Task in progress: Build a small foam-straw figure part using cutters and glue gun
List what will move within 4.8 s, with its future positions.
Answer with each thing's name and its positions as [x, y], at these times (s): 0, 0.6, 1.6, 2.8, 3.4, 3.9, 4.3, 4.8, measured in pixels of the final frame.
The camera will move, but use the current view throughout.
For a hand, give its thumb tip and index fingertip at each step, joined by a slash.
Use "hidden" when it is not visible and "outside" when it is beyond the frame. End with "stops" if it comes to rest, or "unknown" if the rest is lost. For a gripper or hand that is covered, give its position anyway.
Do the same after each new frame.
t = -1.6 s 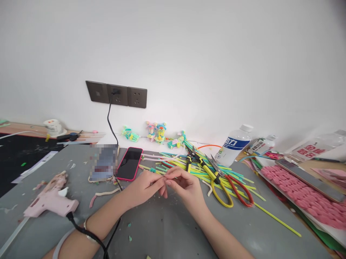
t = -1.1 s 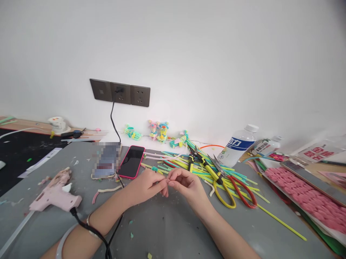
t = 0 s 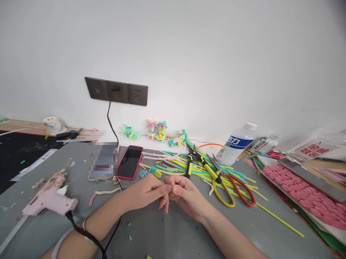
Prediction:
small yellow and teal pipe-cleaner figure: [156, 172] [156, 172] [156, 172] [172, 161] [167, 175] [163, 173] stops
pair of pale pink pipe cleaners: [155, 156] [155, 156] [155, 156] [155, 156] [155, 156] [155, 156] [155, 156] [179, 157]
left hand: [173, 187]/[160, 212] [166, 171]/[158, 194] [156, 157]/[148, 160] [154, 159]/[153, 159] [154, 159]/[153, 162] [152, 156]/[154, 162] [149, 154]/[156, 155] [152, 158]/[160, 163]
right hand: [174, 188]/[175, 193] [177, 174]/[181, 176] [164, 170]/[163, 168] [171, 156]/[166, 154] [162, 170]/[163, 169] unknown

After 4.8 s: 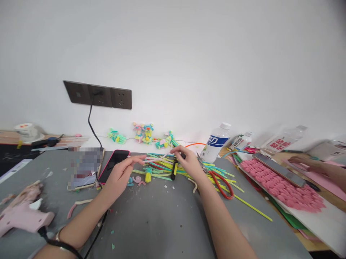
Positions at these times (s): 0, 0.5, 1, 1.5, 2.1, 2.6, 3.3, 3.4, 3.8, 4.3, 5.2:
pair of pale pink pipe cleaners: [159, 158] [157, 159] [160, 144] [158, 156] [159, 146] [158, 145] [146, 154] [146, 155] [152, 156] [150, 153] [149, 157]
left hand: [135, 162]/[144, 166] [138, 161]/[143, 164] [136, 161]/[141, 164] [136, 162]/[140, 166] [138, 163]/[141, 167] [140, 163]/[142, 166] [138, 158]/[136, 149] [135, 155]/[134, 148] [129, 152]/[131, 155] [133, 155]/[137, 158] [136, 159]/[137, 159]
right hand: [178, 152]/[173, 152] [167, 164]/[166, 162] [167, 154]/[168, 157] [164, 156]/[164, 159] [168, 152]/[168, 155] [169, 152]/[165, 151] [165, 155]/[163, 158] [165, 157]/[162, 161] [181, 146]/[181, 149] [173, 149]/[169, 149] [161, 159]/[163, 164]

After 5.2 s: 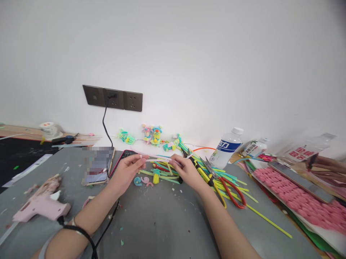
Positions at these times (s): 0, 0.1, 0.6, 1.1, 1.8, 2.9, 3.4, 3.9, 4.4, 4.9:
pair of pale pink pipe cleaners: [161, 158] [161, 160] [160, 158] [159, 161] [160, 163] [162, 159] [160, 156] [163, 159] [156, 140] [155, 133]
left hand: [147, 159]/[146, 159] [149, 161]/[147, 161] [144, 158]/[140, 161] [143, 156]/[140, 155] [146, 159]/[142, 151] [144, 157]/[143, 161] [146, 158]/[144, 160] [148, 162]/[148, 164] [134, 150]/[133, 151] [127, 148]/[126, 149]
right hand: [170, 161]/[171, 166] [170, 160]/[172, 166] [170, 158]/[170, 165] [172, 160]/[167, 163] [174, 161]/[169, 165] [173, 159]/[170, 156] [167, 158]/[167, 157] [166, 157]/[164, 162] [197, 145]/[195, 147] [190, 149]/[195, 145]

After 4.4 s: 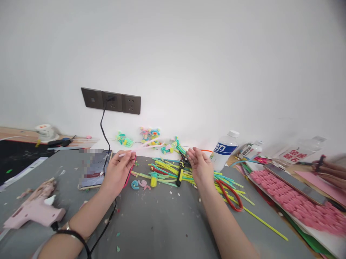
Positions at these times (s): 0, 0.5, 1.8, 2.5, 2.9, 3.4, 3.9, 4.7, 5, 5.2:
pair of pale pink pipe cleaners: [154, 143] [153, 136] [164, 164] [170, 199] [158, 191] [143, 142] [145, 146] [146, 149] [147, 148] [148, 151]
teal pipe cleaner: hidden hidden hidden hidden hidden hidden [176, 173] [182, 154] [207, 162] [204, 161]
left hand: [132, 153]/[130, 154] [124, 151]/[124, 151] [149, 172]/[145, 176] [153, 200]/[168, 205] [161, 190]/[159, 204] [139, 156]/[137, 168] [139, 158]/[139, 170] [142, 159]/[141, 170] [144, 160]/[143, 172] [146, 161]/[145, 174]
right hand: [194, 147]/[193, 150] [187, 152]/[192, 148] [176, 158]/[177, 171] [170, 197]/[183, 202] [157, 184]/[165, 197] [170, 166]/[170, 170] [171, 172]/[171, 175] [182, 153]/[183, 158] [219, 148]/[221, 158] [206, 149]/[206, 151]

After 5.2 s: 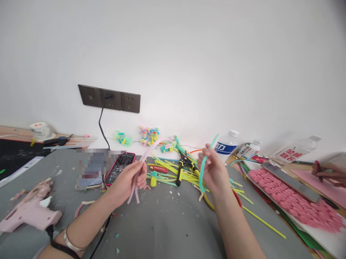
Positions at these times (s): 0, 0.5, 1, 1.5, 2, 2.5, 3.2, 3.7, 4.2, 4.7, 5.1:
pair of pale pink pipe cleaners: [148, 151] [150, 160] [151, 154] [152, 155] [154, 156] [155, 159] [153, 159] [153, 160] [145, 155] [142, 149] [138, 143]
teal pipe cleaner: [204, 161] [156, 172] [151, 158] [151, 159] [153, 161] [153, 164] [152, 165] [152, 165] [146, 160] [139, 162] [138, 156]
teal pipe cleaner: hidden hidden hidden hidden hidden hidden [182, 149] [186, 145] [229, 117] [144, 154] [142, 153]
left hand: [146, 161]/[145, 174] [153, 170]/[153, 178] [147, 164]/[143, 178] [147, 164]/[142, 177] [147, 164]/[143, 179] [148, 166]/[144, 180] [147, 166]/[144, 180] [147, 166]/[144, 180] [145, 162]/[142, 176] [147, 162]/[141, 178] [139, 157]/[135, 174]
right hand: [207, 149]/[207, 151] [170, 163]/[170, 164] [188, 154]/[184, 157] [195, 160]/[188, 155] [192, 156]/[188, 155] [190, 156]/[188, 156] [187, 152]/[184, 153] [189, 145]/[186, 146] [226, 116]/[227, 119] [148, 146]/[149, 147] [208, 180]/[211, 181]

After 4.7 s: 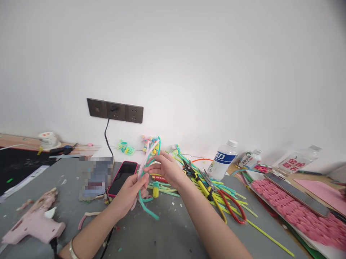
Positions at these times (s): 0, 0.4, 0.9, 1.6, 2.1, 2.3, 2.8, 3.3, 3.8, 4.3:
pair of pale pink pipe cleaners: [145, 160] [142, 153] [144, 154] stops
teal pipe cleaner: [143, 173] [142, 166] [145, 166] [144, 166] [143, 169] stops
black and yellow wire cutters: [189, 170] [189, 170] [189, 172] [194, 198] [183, 212] stops
scissors with red and yellow handles: [219, 196] [219, 196] [219, 196] [219, 196] [219, 196] [222, 195] [236, 198] [215, 220] [209, 220] [209, 220]
left hand: [150, 172]/[144, 188] [143, 168]/[138, 184] stops
right hand: [151, 156]/[152, 157] [211, 190]/[214, 192] [205, 191]/[208, 189] [216, 222]/[211, 216] [215, 220]/[215, 216] [219, 203]/[223, 199] [236, 210]/[238, 202] [225, 237]/[220, 221] [197, 170]/[194, 171] [188, 167]/[186, 167]

